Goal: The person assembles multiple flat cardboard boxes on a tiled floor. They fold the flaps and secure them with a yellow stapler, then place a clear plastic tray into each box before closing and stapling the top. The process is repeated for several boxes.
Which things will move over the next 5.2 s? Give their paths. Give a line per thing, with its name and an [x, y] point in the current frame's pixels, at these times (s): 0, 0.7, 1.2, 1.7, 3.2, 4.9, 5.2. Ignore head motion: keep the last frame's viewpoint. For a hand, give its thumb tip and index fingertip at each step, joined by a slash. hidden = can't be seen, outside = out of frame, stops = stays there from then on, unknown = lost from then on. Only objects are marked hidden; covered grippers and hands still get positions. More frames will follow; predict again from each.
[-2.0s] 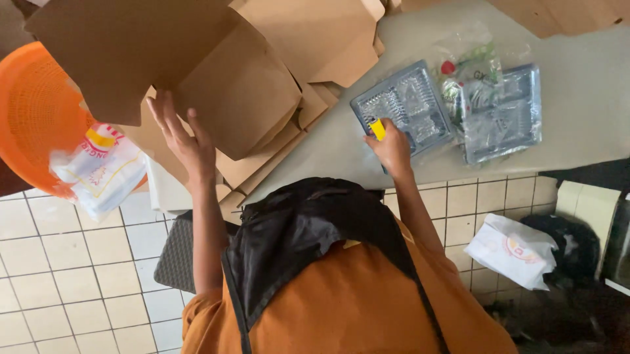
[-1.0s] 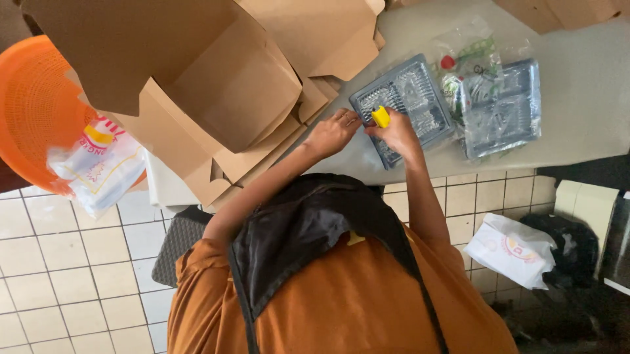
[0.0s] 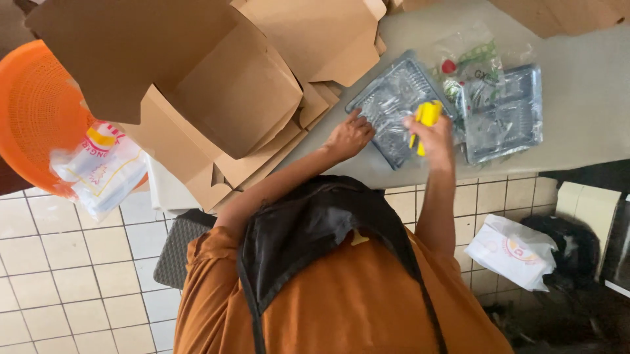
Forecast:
yellow stapler: [426, 120] [279, 144] [242, 128] [211, 87] [228, 72] [609, 84] outside
brown cardboard box: [202, 77] [202, 77] [176, 72] [187, 59] [171, 72] outside outside
clear plastic tray: [399, 106] [238, 82] [217, 87] [230, 84] [217, 83] outside hidden
left hand: [363, 138]/[370, 128] [230, 109]/[198, 82] [200, 126]/[158, 102] [201, 123]/[172, 103] [184, 123]/[163, 109] unknown
right hand: [408, 121]/[414, 118] [284, 135]/[273, 129] [256, 123]/[239, 118] [218, 76]/[210, 71] [228, 85]/[235, 79] [627, 61]/outside outside

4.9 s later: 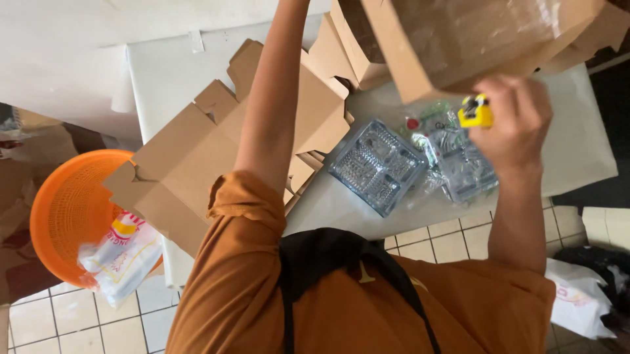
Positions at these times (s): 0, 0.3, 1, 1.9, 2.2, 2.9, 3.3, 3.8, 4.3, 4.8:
yellow stapler: [475, 112] [501, 30] [374, 123] [292, 154] [298, 144] [292, 157] [251, 177] [263, 158] [258, 165] [255, 171]
brown cardboard box: [482, 34] outside hidden [299, 58] stops
brown cardboard box: [222, 148] [222, 148] [234, 139] [223, 145] [218, 140] [186, 149] [162, 155] [165, 155] [156, 164] [146, 163]
right hand: [479, 96]/[479, 93] [506, 23]/[513, 3] [362, 133]/[373, 115] [299, 171]/[290, 148] [293, 166]/[291, 144] [276, 166]/[278, 145] [251, 175]/[241, 168] [262, 160]/[253, 152] [259, 158]/[252, 154] [253, 163]/[242, 160]

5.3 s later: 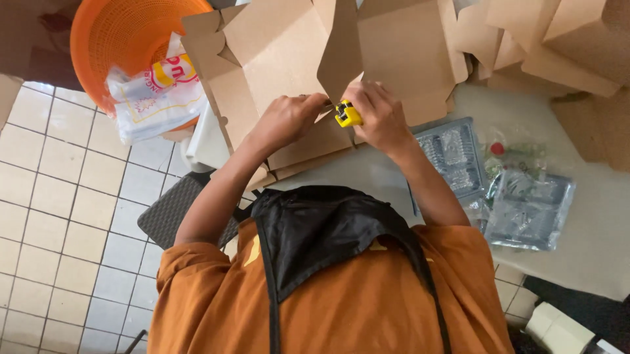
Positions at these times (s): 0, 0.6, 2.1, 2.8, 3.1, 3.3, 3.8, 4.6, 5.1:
yellow stapler: [348, 114] [328, 125] [397, 90] [376, 60] [362, 156] [366, 144] [369, 142] [370, 139] [359, 124]
brown cardboard box: [295, 54] [289, 51] [305, 56] [295, 55] [301, 47] [284, 38] [278, 36] [256, 68] [248, 72]
left hand: [317, 111]/[323, 101] [317, 110]/[320, 102] [304, 113]/[336, 89] [320, 103]/[320, 100] [289, 56]/[296, 46] [288, 61]/[270, 23] [331, 82]/[305, 40] [340, 99]/[339, 69] [340, 107]/[337, 80]
right hand: [352, 109]/[350, 95] [339, 118]/[333, 103] [428, 83]/[407, 68] [363, 49]/[361, 49] [339, 162]/[357, 131] [357, 124]/[355, 119] [364, 120]/[368, 112] [368, 109]/[375, 107] [357, 103]/[364, 95]

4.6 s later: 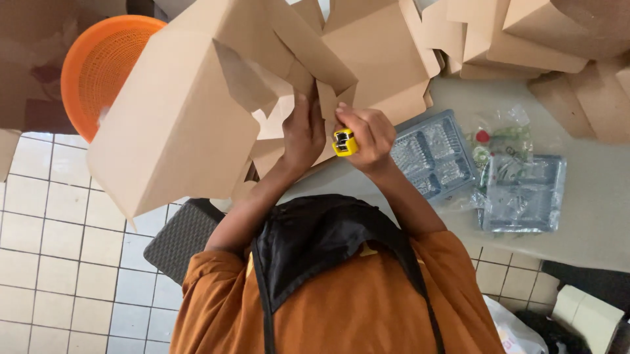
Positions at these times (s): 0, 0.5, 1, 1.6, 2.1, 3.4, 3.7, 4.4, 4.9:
yellow stapler: [345, 142] [333, 128] [339, 129] [377, 89] [370, 33] [337, 77] [343, 77] [326, 87] [386, 45]
brown cardboard box: [226, 88] [220, 93] [289, 46] [300, 50] [288, 42] [252, 89] [267, 86] [254, 78] [252, 83]
left hand: [315, 107]/[308, 78] [316, 114]/[309, 89] [326, 120]/[317, 112] [313, 110]/[311, 106] [255, 90]/[226, 71] [312, 135]/[308, 101] [278, 141]/[277, 105] [302, 94]/[308, 88] [296, 102]/[294, 80]
right hand: [340, 113]/[344, 111] [329, 108]/[333, 100] [342, 93]/[342, 85] [384, 80]/[373, 65] [362, 32]/[354, 41] [326, 97]/[327, 72] [333, 93]/[336, 70] [327, 86]/[328, 71] [376, 20]/[370, 27]

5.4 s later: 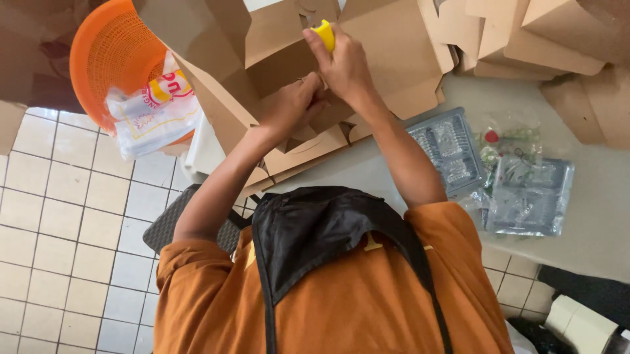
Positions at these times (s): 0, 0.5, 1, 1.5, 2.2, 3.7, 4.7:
yellow stapler: [323, 35] [392, 85] [346, 108] [336, 124] [378, 53] [380, 60] [411, 167]
brown cardboard box: [256, 74] [284, 38] [284, 38] [307, 47] [284, 62] [318, 35] [306, 73]
clear plastic tray: [445, 154] [445, 154] [445, 154] [445, 154] [445, 154] [445, 154] [435, 162]
left hand: [324, 103]/[316, 94] [263, 38]/[263, 31] [271, 37]/[242, 7] [295, 42]/[289, 13] [330, 99]/[347, 49] [299, 92]/[311, 81] [291, 121]/[292, 115]
right hand: [309, 35]/[322, 41] [348, 80]/[371, 67] [336, 76]/[344, 71] [337, 95]/[332, 87] [340, 67]/[384, 3] [362, 46]/[370, 48] [398, 174]/[403, 170]

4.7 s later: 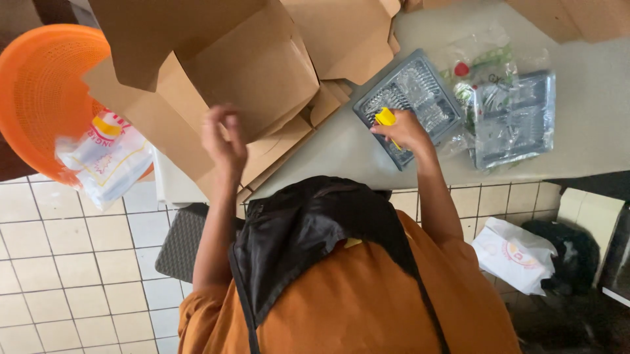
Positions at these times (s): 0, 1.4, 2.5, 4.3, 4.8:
yellow stapler: [385, 118] [389, 121] [252, 105] hidden outside
brown cardboard box: [226, 59] [226, 59] [195, 36] [593, 65] outside
clear plastic tray: [408, 106] [407, 111] [212, 71] hidden hidden
left hand: [232, 115]/[231, 108] [359, 142]/[370, 131] [186, 67]/[120, 37] unknown
right hand: [373, 129]/[378, 123] [381, 130]/[393, 113] [248, 113]/[236, 83] [494, 156]/[527, 146] outside

